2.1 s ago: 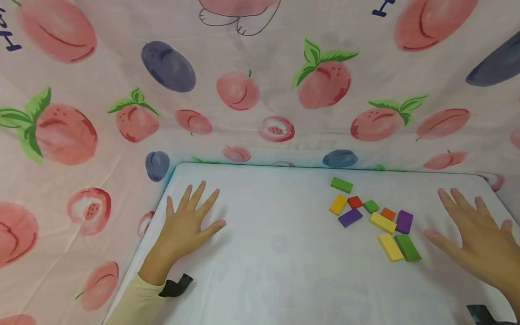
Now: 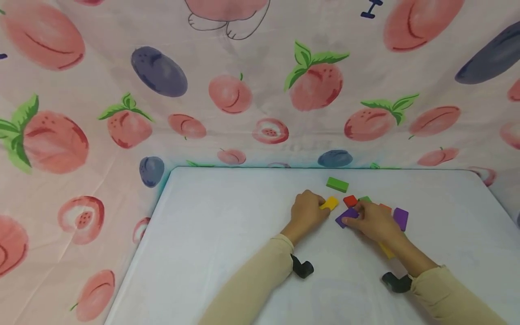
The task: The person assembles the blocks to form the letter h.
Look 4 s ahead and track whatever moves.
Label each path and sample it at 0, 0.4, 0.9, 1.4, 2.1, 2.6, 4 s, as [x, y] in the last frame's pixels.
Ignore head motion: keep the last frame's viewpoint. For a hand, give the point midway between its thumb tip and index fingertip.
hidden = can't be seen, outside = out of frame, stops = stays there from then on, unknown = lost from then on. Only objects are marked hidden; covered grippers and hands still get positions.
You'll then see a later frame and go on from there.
golden yellow rectangular block: [330, 204] [321, 210] [301, 221] [286, 232] [276, 234] [279, 232] [280, 233]
purple rectangular block: [347, 217] [346, 220] [345, 219] [329, 218] [289, 200] [283, 203] [281, 206]
left hand: [328, 207] [318, 211] [304, 220] [288, 226] [278, 227] [281, 225] [278, 232]
right hand: [349, 216] [347, 218] [345, 216] [328, 213] [292, 195] [285, 198] [285, 202]

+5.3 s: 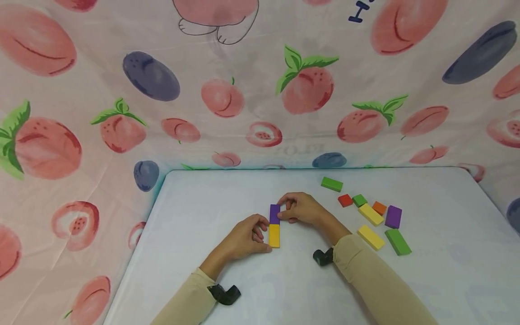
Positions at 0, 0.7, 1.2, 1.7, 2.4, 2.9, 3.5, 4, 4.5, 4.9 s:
golden yellow rectangular block: [275, 236] [274, 238] [273, 246] stops
purple rectangular block: [275, 214] [274, 216] [274, 223] stops
left hand: [272, 236] [273, 226] [274, 230] [276, 236] stops
right hand: [278, 211] [279, 213] [279, 217] [279, 216] [278, 218] [279, 218] [279, 218] [279, 218] [279, 218] [295, 213]

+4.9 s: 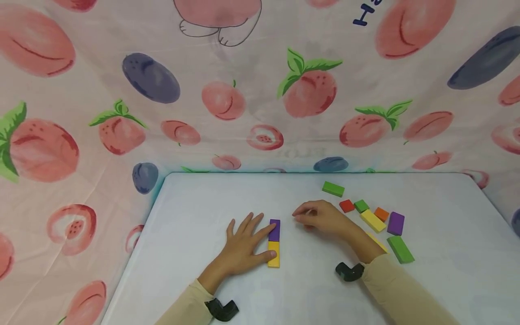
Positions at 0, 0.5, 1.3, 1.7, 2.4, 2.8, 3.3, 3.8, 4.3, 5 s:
light yellow rectangular block: [379, 243] [379, 243] [379, 243] [379, 243] [370, 245] [370, 245] [370, 246] [372, 247] [351, 233] [304, 210]
right hand: [296, 218] [357, 226] [377, 237] [368, 241] [368, 243] [368, 243] [368, 243] [369, 244] [347, 227] [305, 204]

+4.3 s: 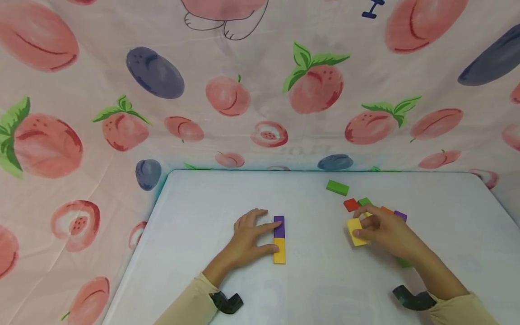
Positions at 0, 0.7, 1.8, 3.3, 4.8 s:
light yellow rectangular block: [357, 232] [309, 208] [288, 201] [282, 205] [280, 207]
right hand: [352, 226] [309, 202] [289, 196] [285, 203] [285, 204]

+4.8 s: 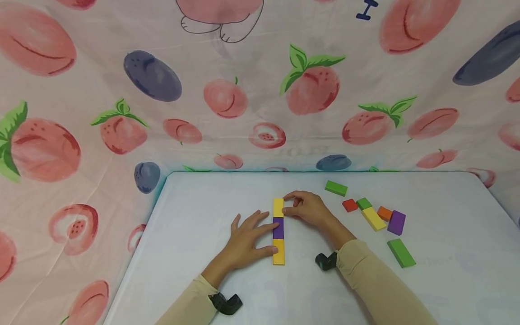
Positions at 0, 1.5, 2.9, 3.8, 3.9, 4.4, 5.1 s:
right hand: [284, 205] [284, 205] [372, 202] [401, 217] [400, 219] [399, 220] [403, 214]

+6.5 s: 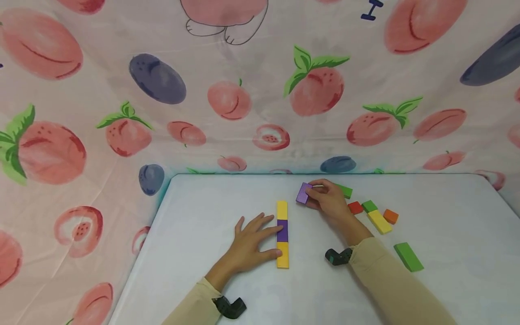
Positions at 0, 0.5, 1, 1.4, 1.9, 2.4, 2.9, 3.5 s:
purple rectangular block: [304, 193] [289, 188] [288, 192] [288, 192] [286, 191] stops
right hand: [308, 187] [292, 180] [291, 185] [291, 189] stops

